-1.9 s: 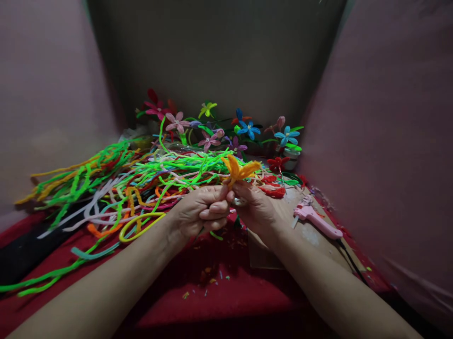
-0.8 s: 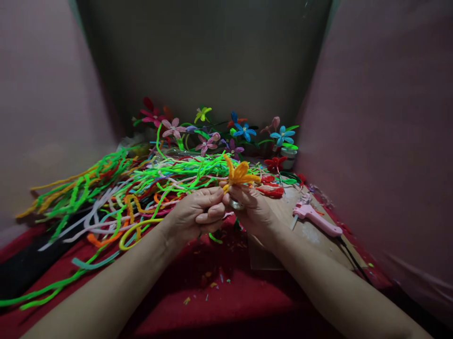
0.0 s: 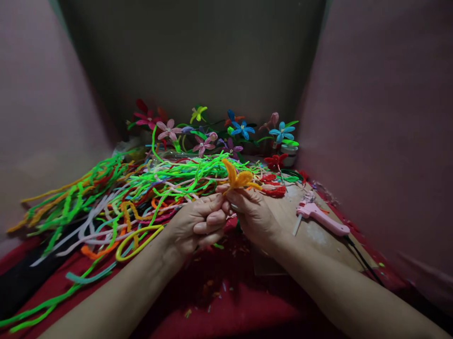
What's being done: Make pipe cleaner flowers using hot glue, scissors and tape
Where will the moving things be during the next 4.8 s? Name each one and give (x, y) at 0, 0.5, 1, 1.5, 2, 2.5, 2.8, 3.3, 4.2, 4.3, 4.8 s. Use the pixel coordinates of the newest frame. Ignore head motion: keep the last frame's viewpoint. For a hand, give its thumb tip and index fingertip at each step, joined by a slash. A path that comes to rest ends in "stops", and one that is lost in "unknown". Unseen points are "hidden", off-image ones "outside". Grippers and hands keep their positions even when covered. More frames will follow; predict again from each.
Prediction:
right hand: (229, 194)/(223, 190) (226, 194)/(220, 190) (229, 193)/(221, 196) (226, 192)/(223, 200) (227, 193)/(217, 186) (226, 194)/(221, 191) (224, 194)/(219, 193) (228, 194)/(223, 193) (230, 193)/(227, 194) (231, 193)/(227, 193) (227, 192)/(221, 188)

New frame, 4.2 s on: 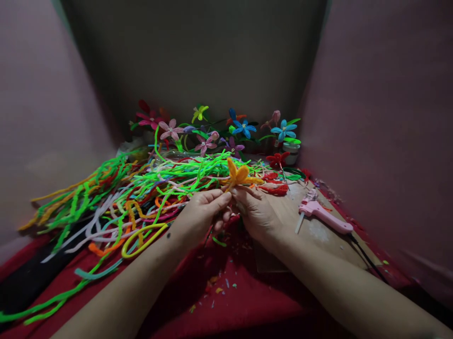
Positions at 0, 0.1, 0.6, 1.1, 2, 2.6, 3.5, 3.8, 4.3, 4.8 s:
left hand: (234, 195)/(233, 208) (236, 200)/(230, 208) (233, 195)/(224, 212) (233, 198)/(228, 210) (232, 204)/(232, 208) (225, 198)/(226, 203) (230, 192)/(230, 203) (221, 202)/(225, 204) (226, 202)/(223, 214) (231, 194)/(230, 201)
right hand: (232, 191)/(229, 192) (233, 191)/(230, 191) (230, 190)/(224, 186) (229, 191)/(226, 195) (235, 193)/(225, 190) (231, 193)/(230, 186) (231, 190)/(226, 188) (231, 192)/(228, 189) (226, 197)/(224, 195) (224, 193)/(220, 193)

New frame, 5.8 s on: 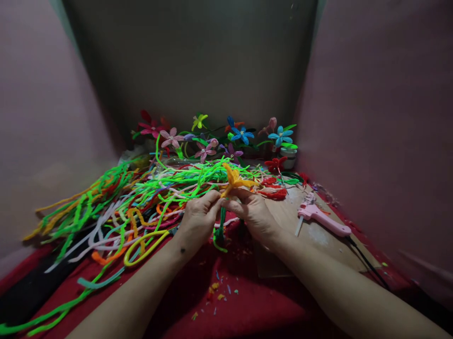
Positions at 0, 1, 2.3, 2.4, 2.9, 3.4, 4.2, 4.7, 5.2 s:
orange pipe cleaner flower: (234, 181) (238, 175) (239, 181) (238, 179) (241, 184) (237, 182) (234, 180) (237, 181) (235, 195)
left hand: (225, 200)/(222, 211) (230, 195)/(234, 213) (232, 198)/(228, 210) (232, 199)/(228, 208) (234, 204)/(232, 211) (231, 202)/(229, 215) (228, 202)/(230, 211) (232, 206)/(233, 211) (214, 189)/(217, 188)
right hand: (225, 201)/(222, 196) (233, 193)/(228, 192) (227, 198)/(223, 197) (229, 197)/(224, 193) (230, 195)/(224, 195) (225, 200)/(220, 194) (229, 197)/(222, 199) (230, 198)/(221, 206) (236, 204)/(231, 209)

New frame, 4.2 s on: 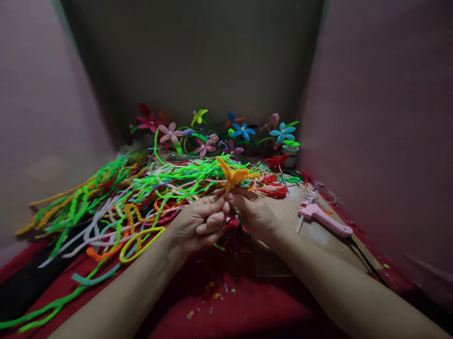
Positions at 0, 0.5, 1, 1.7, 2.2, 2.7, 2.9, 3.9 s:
orange pipe cleaner flower: (234, 177) (237, 179) (234, 193) (233, 180) (235, 183) (233, 184) (230, 188) (236, 184)
left hand: (227, 200)/(228, 210) (231, 204)/(232, 210) (213, 186)/(216, 185) (223, 204)/(235, 227) (247, 200)/(240, 209) (249, 199)/(239, 209) (246, 196)/(237, 225) (228, 207)/(234, 208)
right hand: (228, 195)/(220, 197) (229, 196)/(219, 205) (235, 203)/(230, 208) (237, 192)/(234, 196) (240, 194)/(235, 190) (238, 196)/(234, 192) (236, 198)/(232, 197) (239, 196)/(235, 197)

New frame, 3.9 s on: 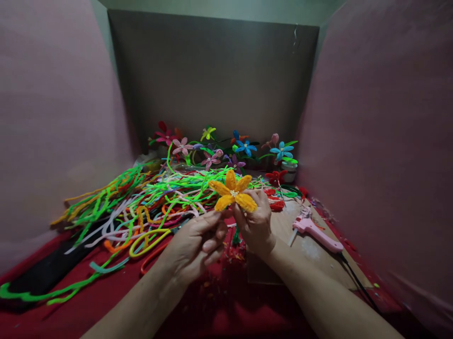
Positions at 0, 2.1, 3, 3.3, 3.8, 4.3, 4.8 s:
orange pipe cleaner flower: (233, 194) (233, 192) (230, 195) (232, 193) (235, 190) (247, 183) (243, 188)
left hand: (225, 212)/(230, 214) (235, 235)/(237, 200) (241, 234)/(248, 202) (246, 240)/(249, 197) outside/(252, 321) unknown
right hand: (235, 204)/(232, 205) (229, 209)/(220, 210) (227, 215)/(229, 224) unknown

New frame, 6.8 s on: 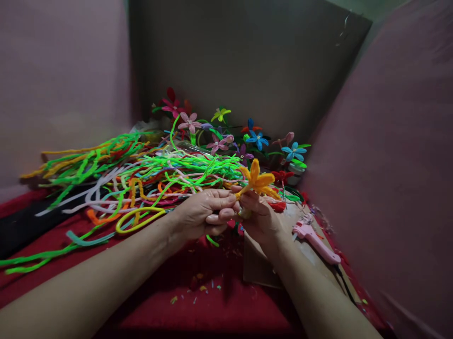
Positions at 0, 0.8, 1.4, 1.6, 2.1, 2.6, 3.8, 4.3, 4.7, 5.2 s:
left hand: (238, 200)/(237, 209) (240, 197)/(231, 211) (238, 198)/(240, 209) (238, 198)/(238, 209) (235, 200)/(230, 209) (239, 195)/(239, 206) (231, 197)/(237, 194) unknown
right hand: (241, 199)/(236, 190) (238, 197)/(239, 189) (240, 200)/(236, 191) (240, 198)/(238, 189) (238, 197)/(238, 190) (236, 197)/(233, 191) (249, 188)/(248, 189) (245, 192)/(247, 196) (248, 189)/(248, 189) (244, 191)/(243, 199)

